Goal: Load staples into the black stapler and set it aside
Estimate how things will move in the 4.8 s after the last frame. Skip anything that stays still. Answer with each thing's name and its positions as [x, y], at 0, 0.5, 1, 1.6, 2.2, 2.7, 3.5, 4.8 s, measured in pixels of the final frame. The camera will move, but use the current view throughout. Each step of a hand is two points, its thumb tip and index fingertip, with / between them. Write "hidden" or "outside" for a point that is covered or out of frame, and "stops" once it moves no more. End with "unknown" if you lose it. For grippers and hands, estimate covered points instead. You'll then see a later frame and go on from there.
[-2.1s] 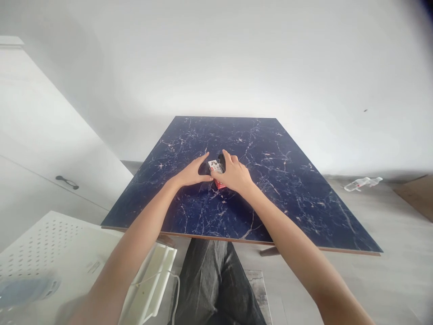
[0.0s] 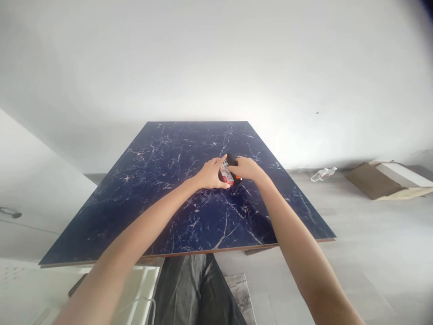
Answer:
black stapler with orange tab: [234, 167] [275, 152] [271, 160] stops
red and white staple box: [227, 173] [266, 161] [261, 163] stops
left hand: [229, 187]/[228, 155] [270, 173]/[265, 147] [226, 155]/[219, 166] [191, 159]/[186, 171] [179, 158]/[175, 171] [182, 159]/[177, 172] [183, 157]/[178, 168] [207, 172]/[197, 179]
right hand: [231, 168]/[234, 172] [271, 154]/[272, 155] [279, 149]/[278, 148] [235, 158]/[234, 163] [185, 194]/[190, 192] [189, 191]/[190, 192] [191, 188]/[193, 191] [269, 163]/[273, 161]

